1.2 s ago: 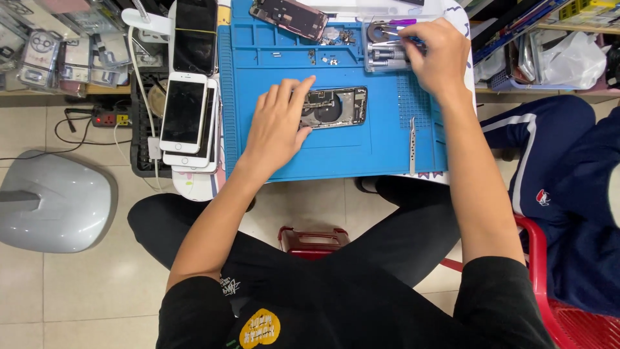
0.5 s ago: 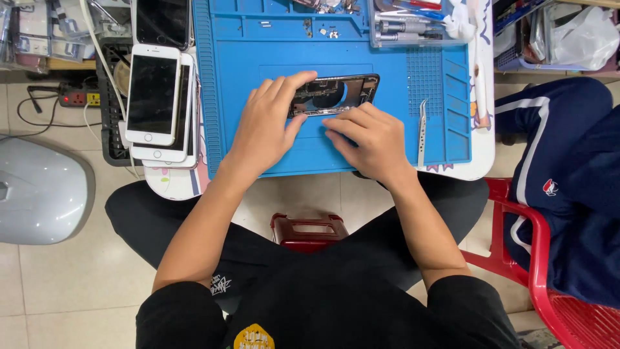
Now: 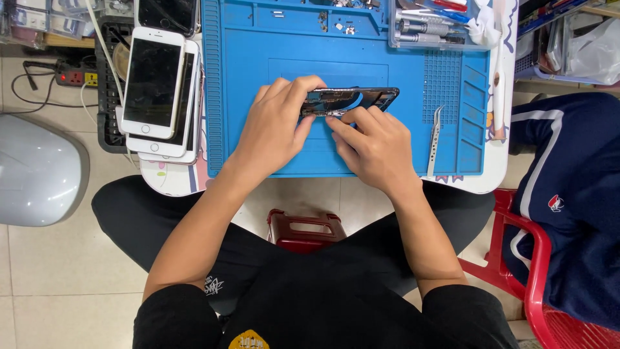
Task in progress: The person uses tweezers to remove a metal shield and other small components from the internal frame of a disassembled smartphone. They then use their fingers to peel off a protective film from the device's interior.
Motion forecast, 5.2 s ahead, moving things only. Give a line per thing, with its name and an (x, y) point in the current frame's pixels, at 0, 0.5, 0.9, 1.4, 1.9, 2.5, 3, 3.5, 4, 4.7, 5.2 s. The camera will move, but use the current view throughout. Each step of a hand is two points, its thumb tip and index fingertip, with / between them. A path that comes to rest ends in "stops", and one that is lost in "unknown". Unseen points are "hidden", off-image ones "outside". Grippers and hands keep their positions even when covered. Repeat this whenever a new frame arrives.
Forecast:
curved metal tweezers: (434, 142) (434, 142) (434, 142) (434, 142) (434, 142) (436, 132) (482, 97) (496, 90) (465, 88) (464, 90) (460, 91)
left hand: (309, 117)/(323, 86) (316, 115)/(323, 85) (318, 112)/(319, 85) (320, 112)/(318, 83) (320, 111)/(316, 81) (304, 115)/(324, 85) (314, 113)/(321, 83) (317, 109)/(321, 83) (322, 110)/(325, 85) stops
right hand: (337, 132)/(329, 124) (341, 130)/(333, 121) (343, 125)/(334, 121) (344, 125)/(334, 117) (355, 127)/(342, 122) (432, 135)/(442, 150) (471, 88)/(476, 89) (483, 82)/(477, 83) (458, 80)/(455, 80) (456, 82)/(453, 81) (455, 82)/(449, 82)

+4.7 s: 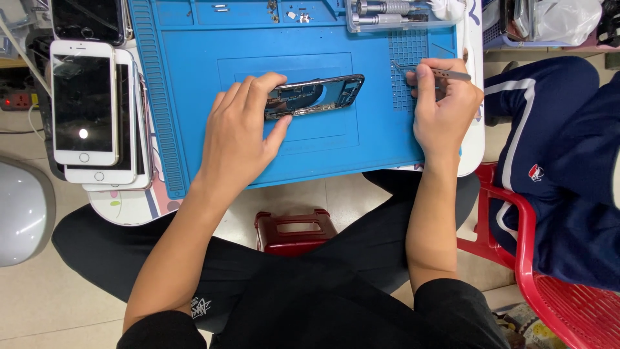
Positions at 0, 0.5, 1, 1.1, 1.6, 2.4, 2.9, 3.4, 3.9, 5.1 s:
curved metal tweezers: (434, 72) (432, 73) (433, 72) (433, 72) (431, 72) (387, 126) (340, 130) (326, 132) (315, 133) (318, 135)
left hand: (288, 116)/(281, 83) (288, 116)/(280, 82) (288, 117)/(281, 82) (288, 117)/(281, 82) (288, 116)/(281, 81) (276, 118)/(270, 64) (267, 117)/(271, 67) (267, 115)/(274, 69) (267, 110)/(271, 69) (268, 112)/(273, 79)
right hand: (424, 65)/(421, 64) (423, 65)/(418, 65) (424, 65)/(420, 64) (424, 65)/(420, 64) (422, 66)/(418, 65) (367, 120)/(367, 116) (320, 120)/(318, 119) (304, 119)/(306, 121) (301, 127)/(304, 129) (304, 128)/(306, 129)

